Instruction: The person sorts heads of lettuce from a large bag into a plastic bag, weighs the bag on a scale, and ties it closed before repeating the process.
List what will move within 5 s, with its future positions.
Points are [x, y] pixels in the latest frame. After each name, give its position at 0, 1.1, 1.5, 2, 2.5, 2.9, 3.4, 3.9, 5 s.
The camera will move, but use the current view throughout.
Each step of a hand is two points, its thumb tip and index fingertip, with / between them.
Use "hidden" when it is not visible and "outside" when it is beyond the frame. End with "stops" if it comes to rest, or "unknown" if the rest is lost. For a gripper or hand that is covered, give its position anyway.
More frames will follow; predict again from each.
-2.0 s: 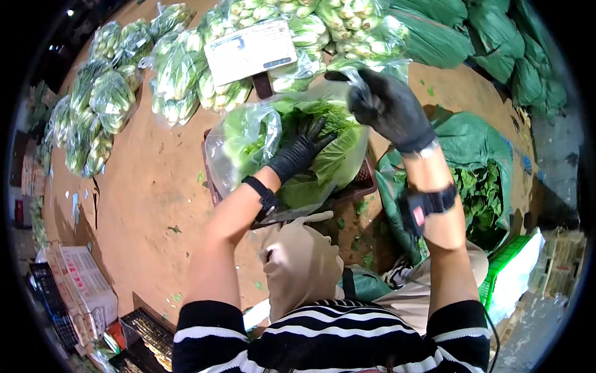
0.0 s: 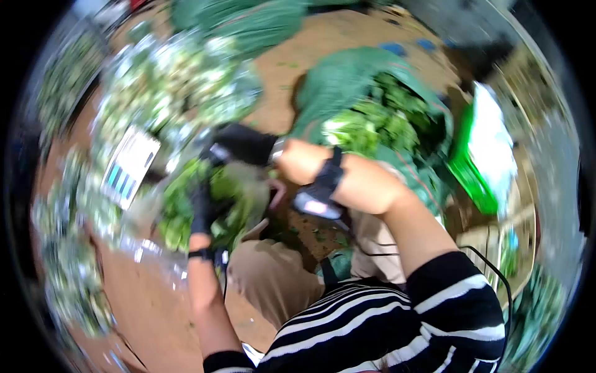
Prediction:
clear plastic bag of lettuce: [200, 205] [291, 84] stops
large green woven sack: [372, 126] [372, 126] [372, 126] [361, 102] [351, 103] stops
left hand: [221, 209]/[196, 183] [329, 149]/[319, 146] [332, 162]/[329, 162] [326, 98]/[324, 93] [273, 42]/[269, 41] [302, 73]/[299, 63] [288, 58]/[282, 56] [275, 52]/[268, 50] [300, 140]/[287, 125]
right hand: [194, 157]/[188, 162] [362, 131]/[369, 129] [351, 131]/[345, 124] [345, 88]/[341, 81] [326, 104]/[326, 88] [325, 90]/[327, 76] [322, 79]/[327, 67] [343, 110]/[341, 101] [325, 119]/[319, 110]

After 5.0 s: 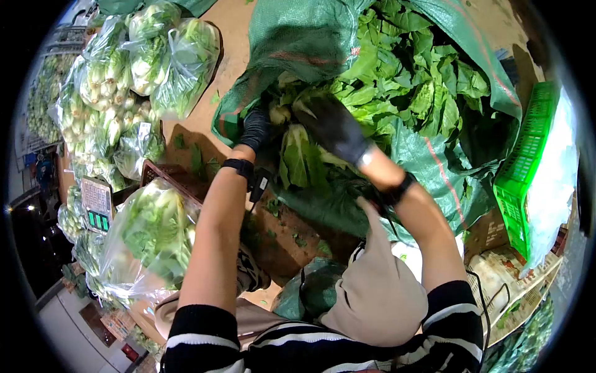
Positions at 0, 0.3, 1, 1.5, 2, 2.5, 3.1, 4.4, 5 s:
clear plastic bag of lettuce: [149, 241] [149, 241] [149, 241] [149, 241] [149, 241] [149, 241] [149, 241] [149, 241] [135, 283]
bunch of lettuce heads: [300, 145] [298, 149] [343, 178] [309, 175] [317, 186] [310, 191] outside [181, 249] [181, 251]
left hand: [283, 123]/[266, 97] [246, 132]/[243, 109] [308, 138]/[314, 134] [273, 153]/[264, 138] [281, 160]/[273, 149] [301, 182]/[306, 170] [145, 362]/[96, 321] [186, 254]/[186, 252] [146, 288]/[139, 285]
right hand: [311, 109]/[300, 92] [333, 97]/[324, 80] [363, 154]/[356, 128] [310, 152]/[310, 125] [305, 175]/[312, 146] [336, 191]/[339, 153] unknown

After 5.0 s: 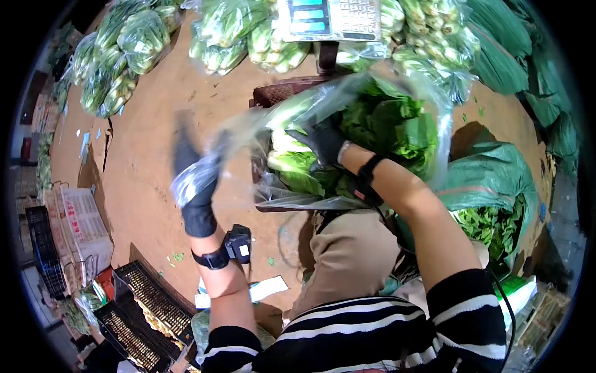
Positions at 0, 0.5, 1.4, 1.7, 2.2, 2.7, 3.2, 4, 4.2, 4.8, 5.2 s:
clear plastic bag of lettuce: [345, 140] [401, 149] [330, 121] stops
bunch of lettuce heads: [303, 159] [521, 238] hidden hidden hidden hidden hidden hidden hidden hidden hidden
bunch of lettuce heads: hidden hidden [423, 211] [415, 206] [415, 213] [411, 223] [414, 220] [419, 231] [454, 219] [421, 123] [379, 133]
left hand: [237, 143]/[220, 125] [401, 243]/[394, 188] [462, 204]/[460, 197] [456, 194]/[453, 184] [463, 202]/[462, 190] [453, 198]/[457, 188] [428, 228]/[429, 220] [443, 223]/[445, 223] [479, 222]/[478, 214] [436, 218]/[432, 191] [326, 173]/[335, 151]
right hand: [311, 170]/[284, 127] [548, 215]/[549, 174] [455, 216]/[465, 203] [451, 219]/[460, 206] [453, 218]/[457, 207] [448, 207]/[457, 189] [443, 214]/[453, 188] [453, 217]/[459, 202] [482, 230]/[492, 220] [478, 256]/[505, 159] [326, 159]/[303, 109]

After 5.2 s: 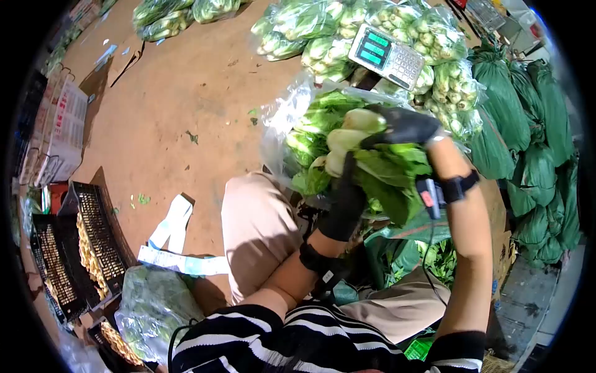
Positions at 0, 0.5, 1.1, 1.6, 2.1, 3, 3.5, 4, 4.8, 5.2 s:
clear plastic bag of lettuce: [326, 135] [326, 135] [326, 135] [352, 144] [347, 148] [443, 176] stops
large green woven sack: [419, 252] [419, 252] [419, 252] [419, 252] [419, 252] [419, 252] [419, 252] [419, 252] [440, 249] [449, 248]
bunch of lettuce heads: [377, 163] [326, 146] [314, 140] [313, 136] [304, 138] [325, 111] [325, 111] hidden hidden hidden
small lettuce scrap: hidden hidden hidden hidden hidden [383, 189] [434, 328] hidden hidden hidden
left hand: [347, 158]/[357, 146] [292, 131]/[296, 125] [292, 112]/[269, 69] [313, 143]/[297, 120] [280, 132]/[276, 125] [393, 209]/[403, 188] [434, 322]/[438, 314] [447, 257]/[446, 249] unknown
right hand: [358, 142]/[351, 103] [319, 104]/[318, 90] [313, 133]/[318, 101] [316, 134]/[322, 101] [314, 131]/[321, 100] [370, 237]/[405, 196] [427, 335]/[439, 325] outside unknown

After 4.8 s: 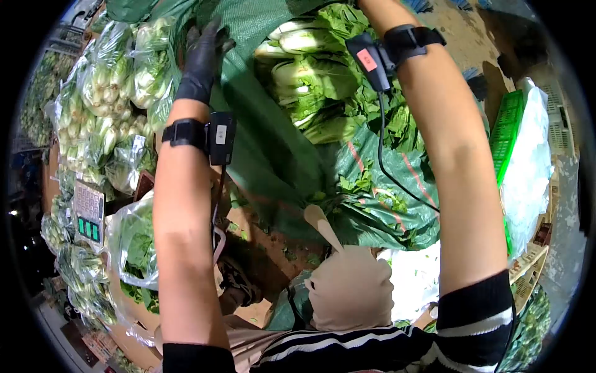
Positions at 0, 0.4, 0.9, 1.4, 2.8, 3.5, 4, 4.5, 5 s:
large green woven sack: [340, 125] [340, 109] [336, 106] [333, 116] [348, 131] stops
bunch of lettuce heads: [312, 75] [312, 75] [312, 75] [326, 73] [321, 118] [328, 141] [336, 138] [387, 182] hidden

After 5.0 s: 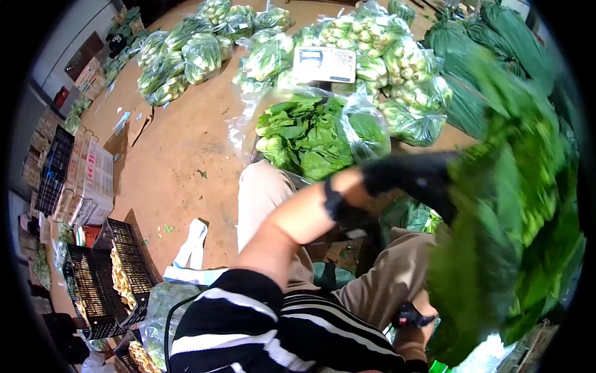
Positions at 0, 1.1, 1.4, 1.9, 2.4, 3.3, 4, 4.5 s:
clear plastic bag of lettuce: [315, 135] [315, 135] [315, 135] [315, 135] [316, 144] [306, 142] [314, 135] [327, 139]
bunch of lettuce heads: [503, 214] [316, 132] [311, 134] [304, 125] [302, 126] [295, 140] [307, 143] [307, 143]
handful of lettuce heads: hidden hidden hidden hidden hidden [298, 108] [369, 96] [484, 265]
left hand: [429, 205]/[450, 188] [299, 125]/[302, 117] [295, 100]/[289, 93] [251, 85]/[245, 79] [270, 123]/[263, 118] [243, 110]/[243, 109] [252, 114]/[245, 103] [303, 99]/[309, 95]
right hand: [449, 271]/[447, 247] [289, 137]/[286, 103] [300, 137]/[303, 101] [299, 130]/[294, 90] [292, 120]/[285, 84] [299, 130]/[283, 124] [424, 126]/[439, 98] [488, 289]/[504, 282]

